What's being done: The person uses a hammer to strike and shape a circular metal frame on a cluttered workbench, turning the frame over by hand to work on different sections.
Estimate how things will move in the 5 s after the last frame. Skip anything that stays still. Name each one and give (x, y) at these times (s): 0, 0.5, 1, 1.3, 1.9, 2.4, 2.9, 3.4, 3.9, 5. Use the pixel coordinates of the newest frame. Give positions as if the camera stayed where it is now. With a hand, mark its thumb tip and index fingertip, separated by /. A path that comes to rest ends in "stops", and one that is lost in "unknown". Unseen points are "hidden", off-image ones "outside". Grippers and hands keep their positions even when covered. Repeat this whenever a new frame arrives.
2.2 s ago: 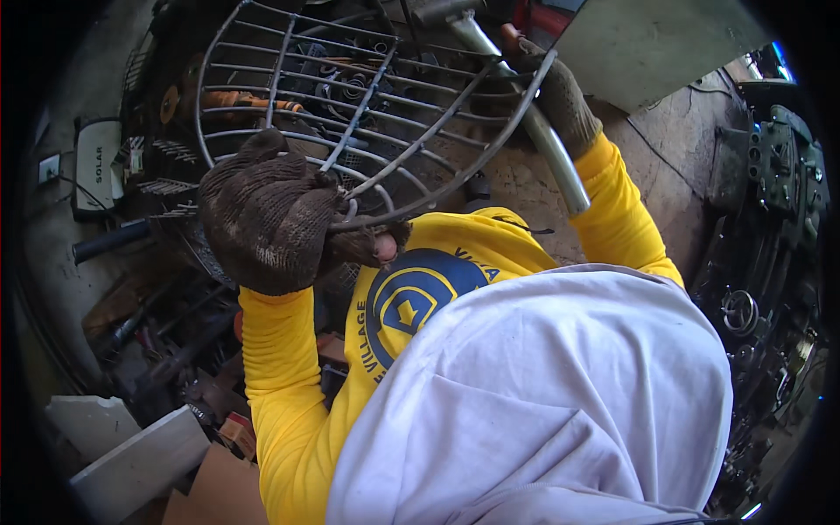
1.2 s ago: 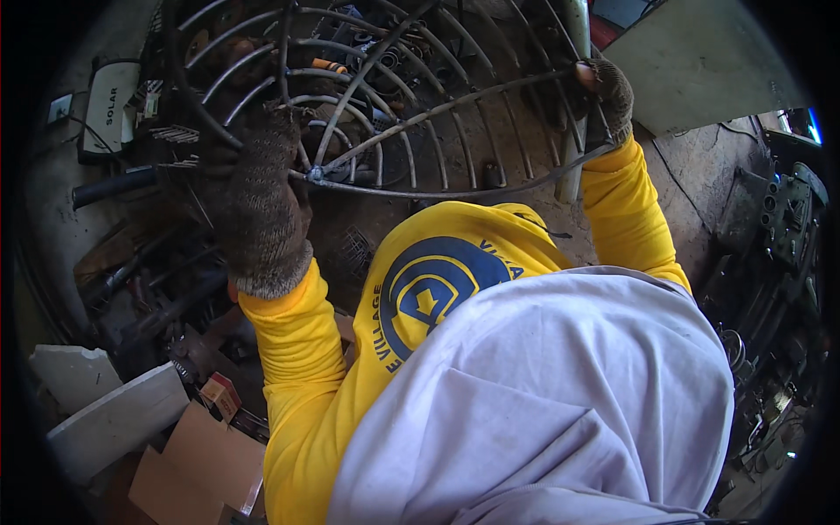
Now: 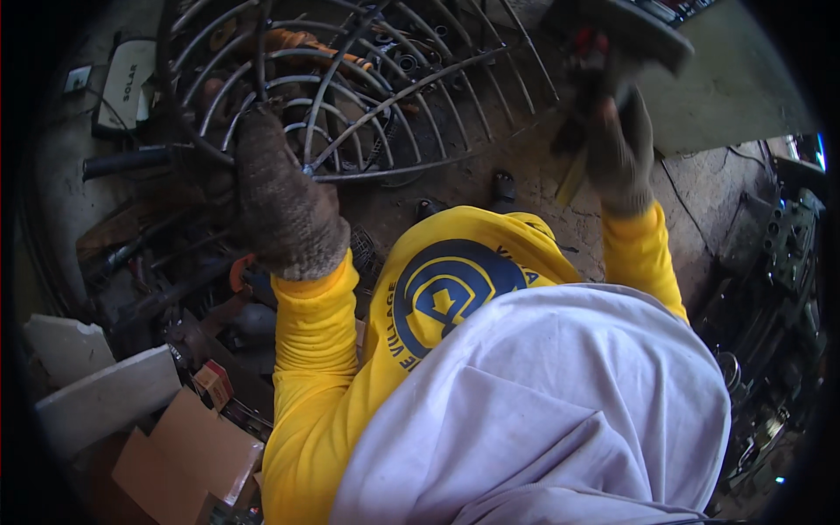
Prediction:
curved metal wire cage frame: (354, 81) (372, 84) (360, 86) (347, 89) (351, 88) (436, 85) (514, 103) (485, 112) (461, 115) (436, 114)
steel hammer: (610, 72) (483, 143) (504, 135) (511, 144) (475, 146) (699, 93) (656, 81) (607, 78) (572, 69) (618, 153)
left hand: (281, 124)/(249, 103) (295, 122)/(259, 92) (288, 129)/(247, 106) (255, 127)/(225, 112) (265, 125)/(233, 105) (326, 96)/(337, 94) (404, 113)/(408, 86) (372, 134)/(373, 122) (360, 133)/(362, 144) (346, 135)/(353, 146)
right hand: (584, 104)/(567, 75) (487, 191)/(497, 159) (491, 183)/(500, 158) (488, 193)/(500, 161) (483, 190)/(495, 159) (670, 105)/(658, 72) (639, 64)/(626, 60) (597, 57)/(580, 65) (562, 57)/(550, 61) (531, 186)/(504, 141)

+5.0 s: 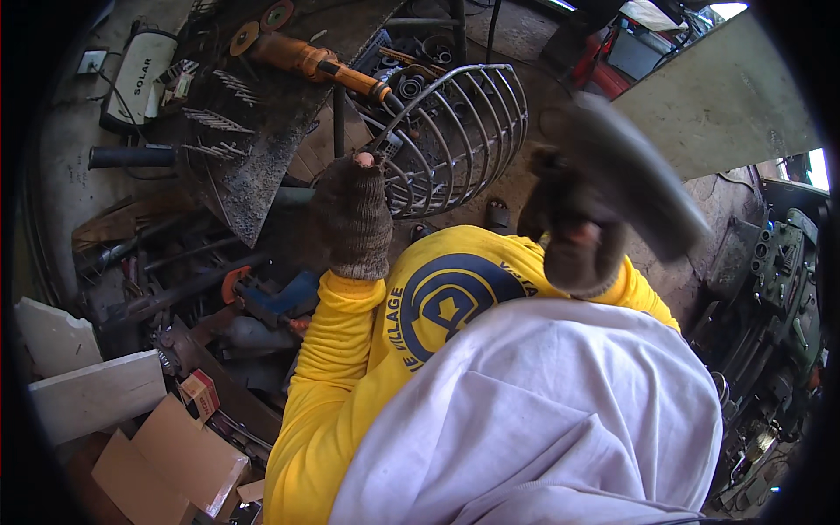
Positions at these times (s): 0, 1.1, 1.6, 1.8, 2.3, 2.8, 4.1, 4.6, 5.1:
curved metal wire cage frame: (450, 142) (451, 132) (441, 129) (438, 132) (433, 131) (432, 134) (452, 139) (448, 135) (427, 144)
steel hammer: (617, 184) (664, 189) (506, 151) (506, 135) (532, 127) (547, 122) (591, 120) (596, 125) (493, 144)
left hand: (366, 156)/(369, 167) (362, 143)/(364, 152) (359, 145)/(358, 151) (358, 141)/(360, 150) (361, 134)/(358, 150) (341, 148)/(344, 157) (330, 152)/(338, 139) (346, 141)/(353, 147) (361, 142)/(364, 156)
right hand: (541, 212)/(518, 171) (567, 206)/(532, 161) (497, 192)/(497, 167) (512, 181)/(504, 157) (514, 168)/(516, 137) (527, 173)/(521, 148) (573, 142)/(570, 126) (573, 152)/(566, 131) (495, 191)/(487, 157)

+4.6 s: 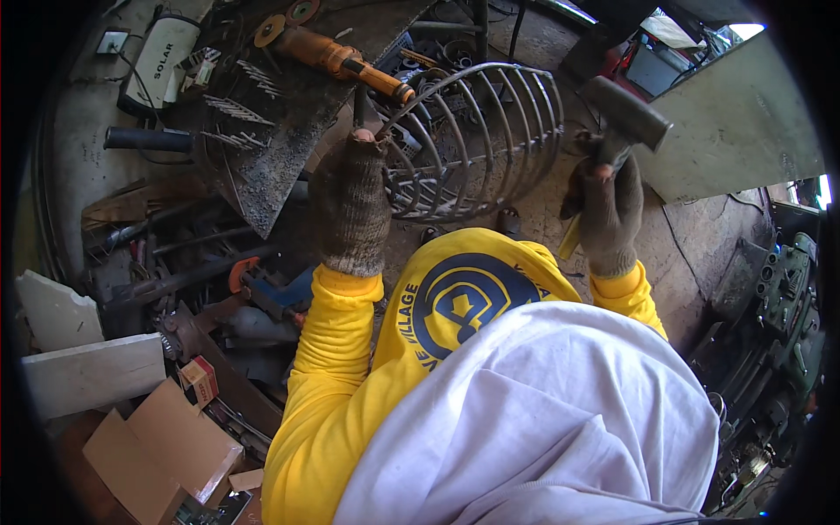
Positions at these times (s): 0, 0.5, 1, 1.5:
curved metal wire cage frame: (470, 142) (450, 149) (443, 139) (444, 139)
steel hammer: (614, 142) (514, 154) (528, 153) (541, 146)
right hand: (590, 166)/(584, 146) (514, 200)/(508, 166) (512, 199)/(509, 177) (514, 200)/(515, 165)

